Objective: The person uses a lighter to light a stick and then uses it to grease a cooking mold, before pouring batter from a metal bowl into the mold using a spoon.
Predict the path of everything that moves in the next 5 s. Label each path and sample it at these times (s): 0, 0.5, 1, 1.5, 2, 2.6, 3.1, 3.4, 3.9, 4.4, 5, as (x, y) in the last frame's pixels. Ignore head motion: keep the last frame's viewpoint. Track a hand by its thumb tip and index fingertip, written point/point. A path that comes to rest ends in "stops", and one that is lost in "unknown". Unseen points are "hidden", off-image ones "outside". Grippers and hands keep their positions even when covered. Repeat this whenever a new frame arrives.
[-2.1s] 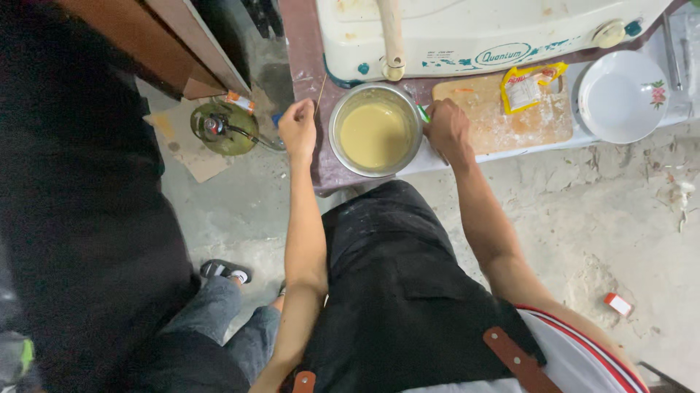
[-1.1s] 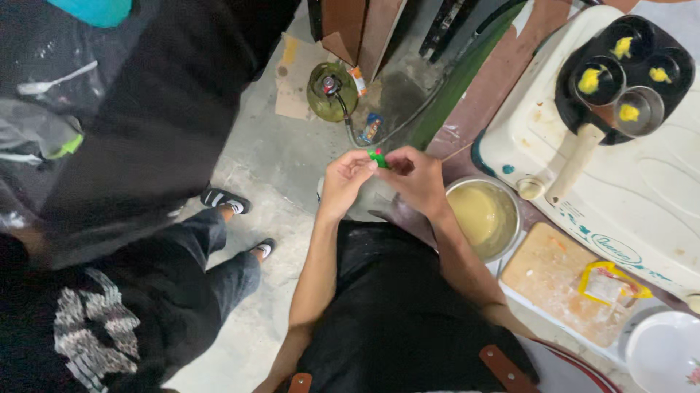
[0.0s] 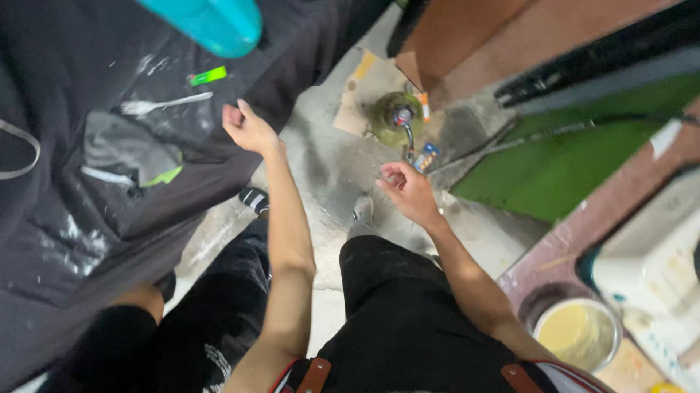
metal spoon: hidden hidden (661, 373) (612, 355) (652, 371) outside outside outside outside outside outside
four-cup pan with cream handle: (687, 227) (687, 227) (687, 227) (687, 227) (687, 227) (687, 227) outside outside outside outside outside
left hand: (246, 99)/(233, 100) (507, 201)/(502, 199) (579, 261)/(559, 265) (603, 288)/(589, 286) (605, 291)/(598, 287) outside outside outside outside outside outside
right hand: (379, 183)/(384, 168) (491, 226)/(499, 232) (686, 376)/(678, 372) (604, 368)/(604, 373) (636, 391)/(633, 389) outside outside outside outside outside outside

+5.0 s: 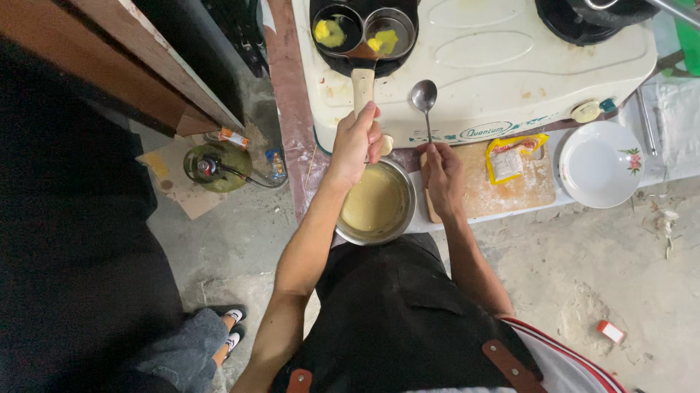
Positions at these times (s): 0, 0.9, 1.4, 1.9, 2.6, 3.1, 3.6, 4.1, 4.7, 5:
four-cup pan with cream handle: (364, 22) (358, 20) (356, 23) (359, 21) (365, 20) (364, 19) (360, 23) (350, 23) (352, 19) (361, 21)
left hand: (370, 105)/(378, 118) (379, 112)/(380, 125) (376, 108)/(382, 123) (371, 97)/(386, 104) (379, 95)/(390, 92) (384, 110)/(390, 122) (407, 136)/(389, 142) (399, 143)/(388, 140) (396, 137)/(384, 134) (400, 141)/(393, 138)

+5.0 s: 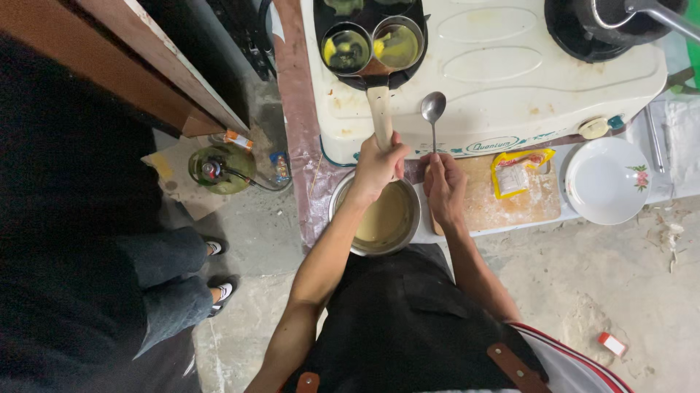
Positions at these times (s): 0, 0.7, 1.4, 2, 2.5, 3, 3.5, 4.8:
metal spoon: (433, 123) (430, 124) (445, 71) (416, 60) (417, 44) (418, 55) (413, 52) (431, 51)
left hand: (407, 149)/(399, 145) (410, 147)/(403, 147) (398, 132)/(402, 134) (403, 137)/(403, 140) (404, 137)/(403, 137) (405, 139)/(406, 140) stops
right hand: (436, 157)/(424, 161) (433, 156)/(421, 161) (470, 106)/(465, 101) (445, 66)/(447, 67) (443, 47)/(447, 49) (446, 57)/(457, 61) (434, 57)/(443, 60) (458, 53)/(473, 58)

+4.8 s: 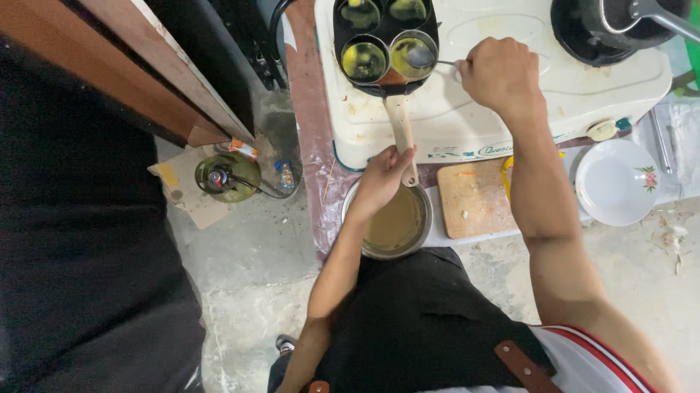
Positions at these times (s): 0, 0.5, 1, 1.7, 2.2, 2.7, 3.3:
metal spoon: (435, 61) (434, 56) (427, 62) (425, 71) (439, 65) (378, 68) (391, 57)
right hand: (461, 63)/(476, 67) (467, 68)/(469, 86) (455, 72)/(461, 79) (455, 78)/(468, 81) (463, 67)/(478, 74) (405, 68)/(420, 73) (414, 56)/(438, 55)

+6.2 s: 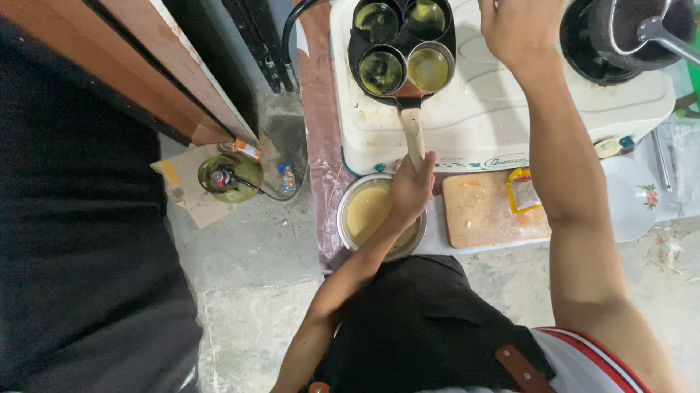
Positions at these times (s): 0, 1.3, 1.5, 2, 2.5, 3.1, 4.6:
metal spoon: hidden (433, 32) (451, 17) (446, 18) (453, 10) (449, 14) (442, 69)
left hand: (434, 153)/(431, 168) (435, 151)/(436, 155) (435, 151)/(437, 155) (435, 147)/(434, 153) (429, 157)/(421, 164) (427, 161)/(421, 167) (433, 156)/(430, 165)

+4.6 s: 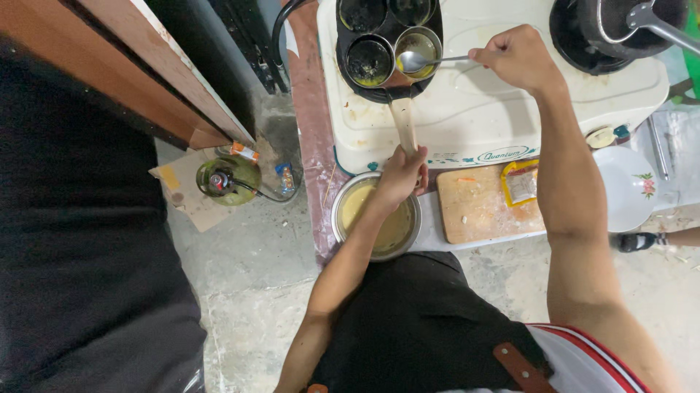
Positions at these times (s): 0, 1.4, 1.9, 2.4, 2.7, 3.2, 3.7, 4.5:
metal spoon: (431, 61) hidden (389, 5) outside outside (414, 7) (421, 10) (431, 25)
left hand: (425, 148)/(422, 157) (423, 149)/(421, 158) (422, 153)/(421, 161) (425, 147)/(425, 159) (429, 143)/(430, 150) (429, 133)/(432, 138) (425, 132)/(429, 135) (431, 154)/(428, 166)

